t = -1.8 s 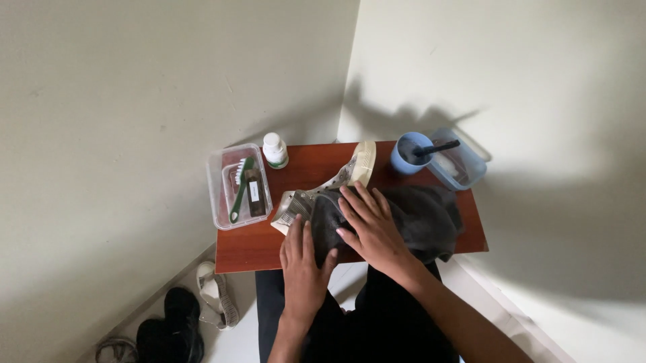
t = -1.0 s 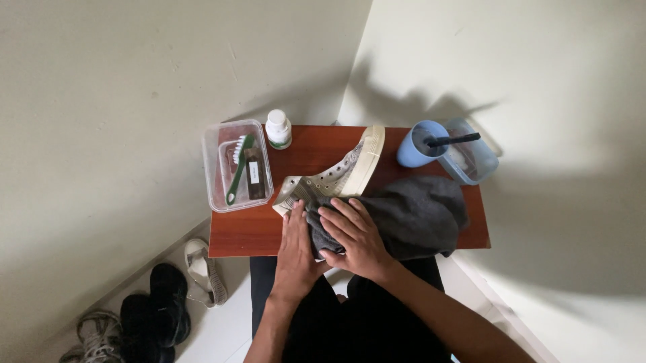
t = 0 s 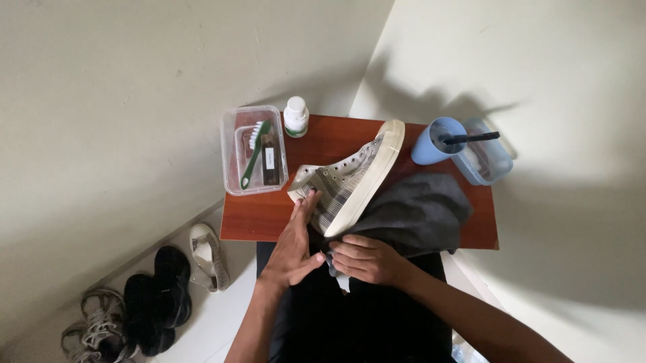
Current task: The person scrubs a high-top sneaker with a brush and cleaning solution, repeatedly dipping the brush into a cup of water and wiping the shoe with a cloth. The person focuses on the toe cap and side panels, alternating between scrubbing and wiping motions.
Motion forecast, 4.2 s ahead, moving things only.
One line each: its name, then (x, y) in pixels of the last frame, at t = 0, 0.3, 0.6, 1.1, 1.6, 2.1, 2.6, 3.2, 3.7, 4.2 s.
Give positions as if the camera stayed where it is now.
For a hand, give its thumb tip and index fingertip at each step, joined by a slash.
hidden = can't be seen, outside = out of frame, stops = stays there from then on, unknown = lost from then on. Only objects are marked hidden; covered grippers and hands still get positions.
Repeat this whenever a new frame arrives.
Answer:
dark gray cloth: (406, 217) (417, 213) (422, 208) (411, 212) (421, 210) (423, 206) (424, 202) (455, 210) (460, 217) (452, 214)
black brush: (470, 137) (470, 137) (470, 137) (470, 137) (470, 137) (470, 137) (470, 137) (470, 137) (470, 137) (453, 135)
left hand: (327, 262)/(310, 197) (342, 261)/(309, 197) (347, 243)/(311, 203) (341, 238)/(318, 205) (342, 238)/(315, 203) (344, 239)/(319, 203) (415, 243)/(411, 215) (437, 229)/(451, 206) (438, 239)/(447, 193) (408, 227)/(404, 203)
right hand: (335, 268)/(330, 263) (372, 256)/(363, 249) (380, 194)/(376, 176) (352, 255)/(345, 258) (355, 206)/(344, 197) (391, 232)/(383, 224) (403, 222)/(409, 202) (441, 212)/(446, 204) (470, 190)/(493, 168) (478, 141)/(469, 147)

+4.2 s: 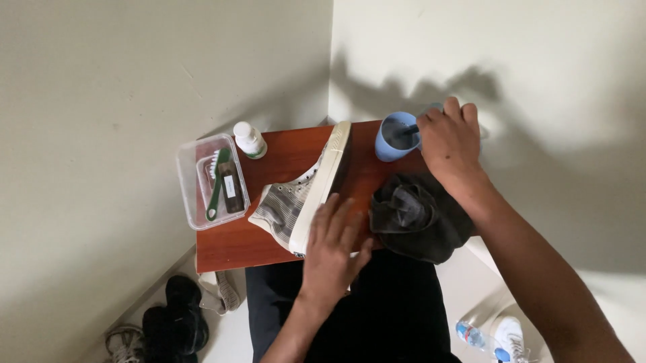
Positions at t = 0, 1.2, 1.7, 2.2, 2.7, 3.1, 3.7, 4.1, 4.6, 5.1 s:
black brush: (412, 129) (367, 201) (314, 232) (308, 222) (309, 212) (302, 227) (307, 239) (322, 221) (325, 217) (326, 216)
left hand: (370, 237)/(360, 213) (308, 247)/(282, 223) (306, 249)/(282, 225) (312, 245)/(285, 224) (311, 252)/(282, 228) stops
right hand: (439, 130)/(432, 137) (390, 205)/(387, 199) (329, 219)/(342, 221) (311, 209)/(334, 202) (313, 190)/(338, 191) (300, 202)/(329, 202) (307, 212)/(333, 211) (323, 196)/(352, 201) (328, 193)/(354, 198) (331, 191)/(352, 195)

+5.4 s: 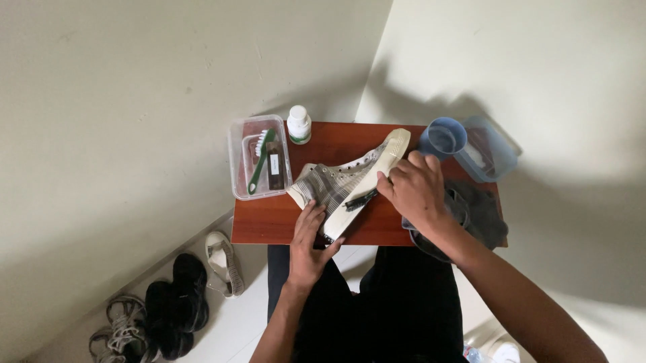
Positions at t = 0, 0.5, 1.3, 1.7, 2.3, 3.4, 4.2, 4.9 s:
black brush: (367, 197) (362, 195) (349, 212) (375, 202) (350, 233) (363, 215) (352, 239) (356, 221)
left hand: (347, 237)/(325, 211) (347, 236)/(326, 212) (348, 237)/(328, 213) (352, 239)/(332, 215) (353, 237)/(336, 213) (358, 241)/(339, 213) (356, 239)/(341, 207) (355, 238)/(338, 207)
right hand: (377, 171)/(397, 183) (370, 173)/(390, 181) (352, 196)/(380, 194) (383, 206)/(399, 221) (355, 227)/(383, 254) (366, 206)/(387, 217) (353, 216)/(370, 226) (355, 201)/(373, 211)

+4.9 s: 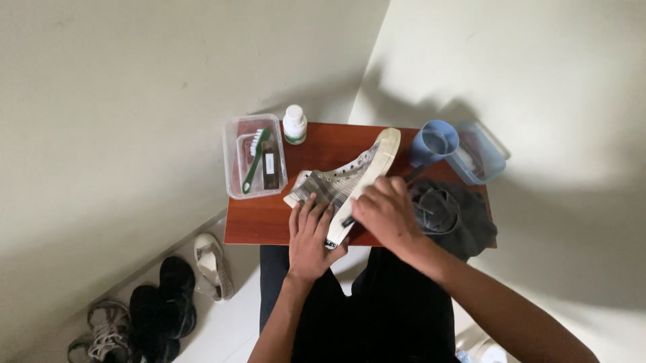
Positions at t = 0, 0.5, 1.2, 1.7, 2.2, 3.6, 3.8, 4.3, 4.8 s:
black brush: (351, 219) (354, 202) (343, 214) (336, 244) (356, 211) hidden (348, 202) (358, 210) (360, 206)
right hand: (350, 199)/(368, 209) (354, 182)/(371, 193) (342, 195)/(361, 203) (336, 224)/(353, 232) (359, 192)/(375, 201) (330, 206)/(343, 211) (350, 181)/(367, 195) (357, 192)/(372, 204) (363, 186)/(377, 206)

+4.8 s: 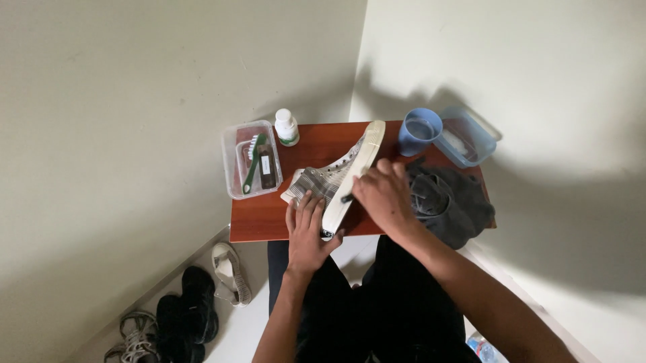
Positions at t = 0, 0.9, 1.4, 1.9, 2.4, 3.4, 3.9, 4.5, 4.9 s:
dark gray cloth: (448, 204) (448, 204) (448, 204) (442, 206) (430, 194) (401, 206) (415, 205) (428, 203) (427, 206)
black brush: (350, 197) (407, 158) (449, 127) (427, 128) (447, 119) stops
left hand: (345, 229)/(325, 199) (369, 202)/(359, 183) (436, 211)/(423, 191) (401, 207)/(407, 203) (401, 207)/(401, 206) (326, 236)/(300, 198) (335, 239)/(301, 197) (336, 229)/(307, 204) (398, 237)/(388, 212)
right hand: (351, 178)/(368, 196) (412, 165)/(406, 154) (438, 132)/(435, 131) (440, 128)/(436, 124) (431, 195)/(431, 183) (329, 233)/(319, 228) (368, 232)/(349, 230) (394, 194)/(391, 184) (394, 208)/(392, 192)

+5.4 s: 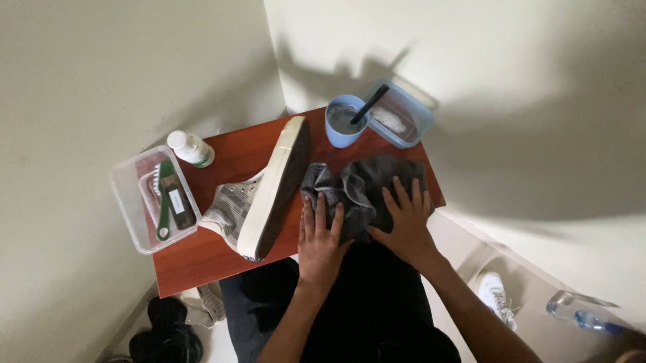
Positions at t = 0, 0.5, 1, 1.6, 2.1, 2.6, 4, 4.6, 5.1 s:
dark gray cloth: (361, 194) (378, 192) (378, 185) (384, 186) stops
black brush: (369, 104) (369, 104) (369, 104) (361, 110) (385, 117) (385, 130) (400, 117) (429, 110) (317, 186)
left hand: (350, 242)/(340, 203) (389, 226)/(364, 196) (392, 231)/(368, 184) (393, 235)/(365, 188) (385, 201)/(357, 161) (397, 192)/(389, 161) (410, 174)/(405, 150) (329, 225)/(321, 200) (274, 242)/(249, 224)
right hand: (368, 226)/(383, 188) (387, 195)/(386, 184) (381, 185)/(377, 160) (368, 107)/(360, 79) (392, 124)/(402, 117) (414, 137)/(410, 146) (422, 121)/(417, 123) (433, 146)/(431, 144) (325, 186)/(349, 172)

